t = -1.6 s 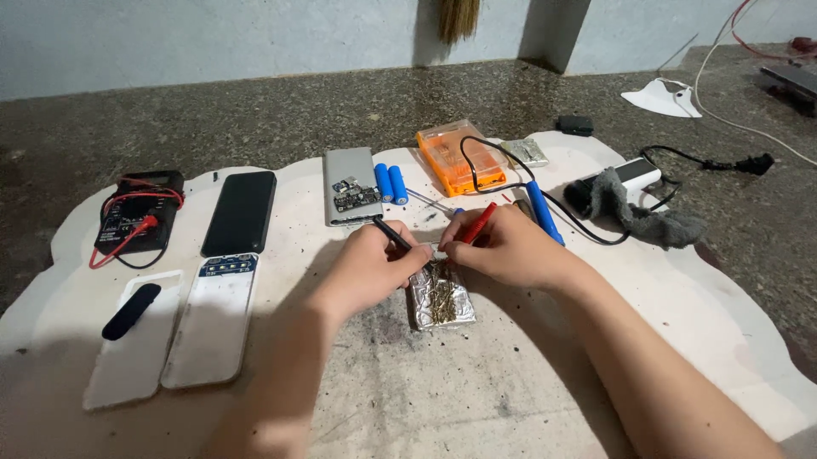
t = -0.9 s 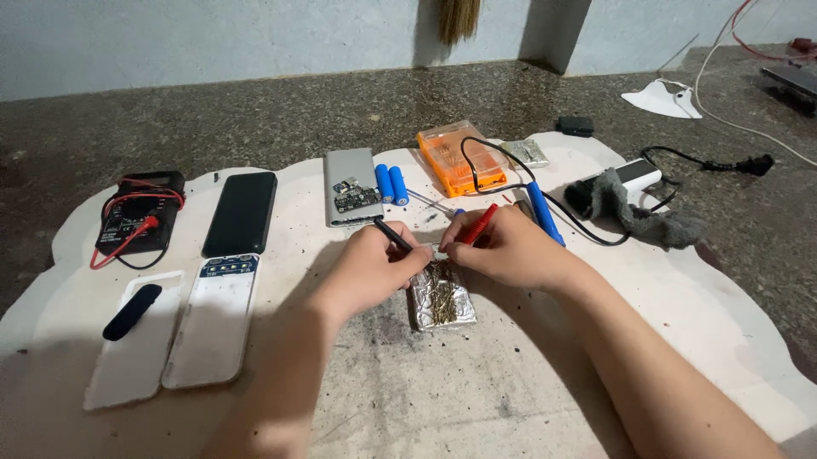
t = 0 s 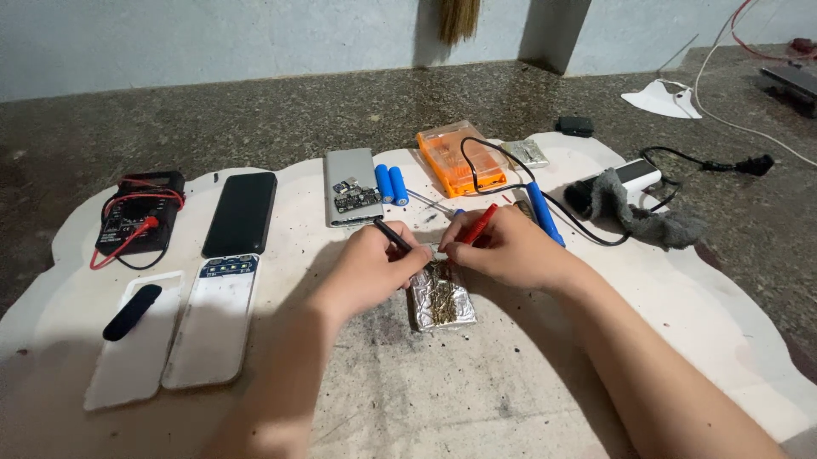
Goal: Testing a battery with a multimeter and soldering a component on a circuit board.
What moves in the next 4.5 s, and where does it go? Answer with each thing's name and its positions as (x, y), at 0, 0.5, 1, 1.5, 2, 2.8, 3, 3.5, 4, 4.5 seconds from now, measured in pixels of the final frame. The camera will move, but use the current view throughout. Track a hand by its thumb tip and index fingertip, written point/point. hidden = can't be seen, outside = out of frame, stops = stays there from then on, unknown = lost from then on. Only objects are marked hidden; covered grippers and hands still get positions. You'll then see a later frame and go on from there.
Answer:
left hand: (421, 257)/(417, 259) (423, 250)/(415, 252) (420, 249)/(414, 252) (421, 251)/(416, 251) (421, 251)/(416, 251) (421, 251)/(415, 253) (421, 252)/(415, 253) (419, 251)/(415, 253) (417, 243)/(410, 244) (414, 243)/(409, 244)

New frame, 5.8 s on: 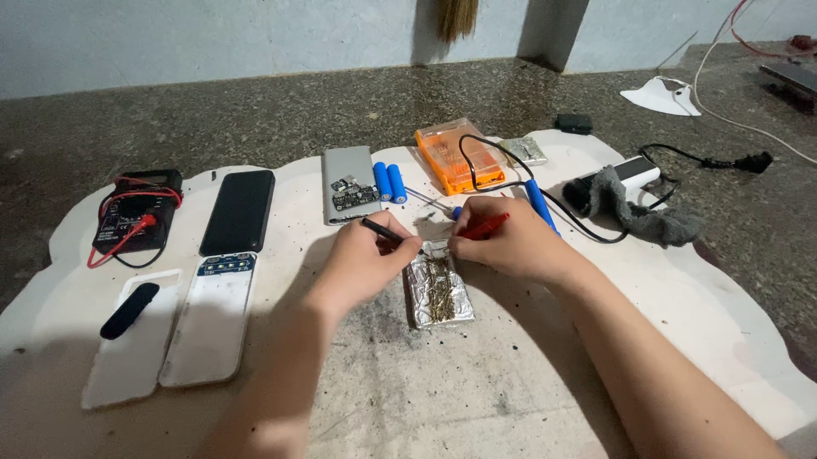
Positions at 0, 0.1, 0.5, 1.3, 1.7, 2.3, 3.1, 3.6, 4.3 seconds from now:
black multimeter probe: (392, 236) (391, 239) (390, 250) stops
left hand: (414, 247)/(409, 246) (414, 249)/(408, 249) (415, 250)/(404, 258) (413, 247)/(398, 280) (408, 240)/(407, 274) (405, 246)/(402, 275) (405, 248)/(403, 280) (404, 249)/(402, 286) (404, 245)/(403, 278)
right hand: (453, 249)/(460, 236) (452, 251)/(460, 241) (453, 249)/(462, 241) (464, 239)/(472, 248) (459, 229)/(466, 257) (447, 238)/(453, 264) (449, 237)/(453, 258) (451, 241)/(460, 262) (446, 241)/(460, 268)

